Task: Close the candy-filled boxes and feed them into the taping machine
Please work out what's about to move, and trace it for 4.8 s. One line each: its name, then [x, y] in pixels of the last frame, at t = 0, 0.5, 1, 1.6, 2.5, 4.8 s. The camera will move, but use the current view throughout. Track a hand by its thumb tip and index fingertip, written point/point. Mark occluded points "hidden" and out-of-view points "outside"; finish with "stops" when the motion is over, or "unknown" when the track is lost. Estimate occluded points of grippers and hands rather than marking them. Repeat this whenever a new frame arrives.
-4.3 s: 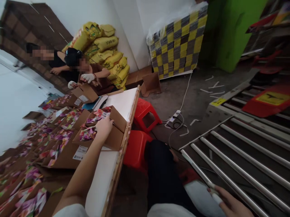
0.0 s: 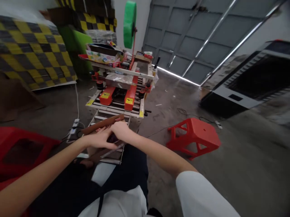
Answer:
cardboard box of candy packets: [103, 140] [109, 136] [109, 134] [110, 140] [114, 111] hidden
left hand: [115, 146]/[119, 128] [112, 136]/[115, 129] [111, 135]/[102, 121] [112, 140]/[108, 139] [100, 133]/[96, 126] unknown

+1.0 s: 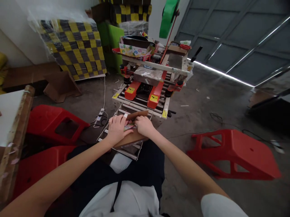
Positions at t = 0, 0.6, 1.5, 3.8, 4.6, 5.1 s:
cardboard box of candy packets: [130, 129] [131, 135] [137, 106] hidden hidden hidden
cardboard box of candy packets: outside outside outside outside [124, 129] [129, 132]
left hand: [132, 130]/[125, 116] [132, 136]/[129, 133] [122, 126]/[119, 119] unknown
right hand: [134, 126]/[134, 125] [138, 132]/[138, 132] [134, 118]/[133, 105] outside [136, 132]/[139, 126] [142, 132]/[142, 120]

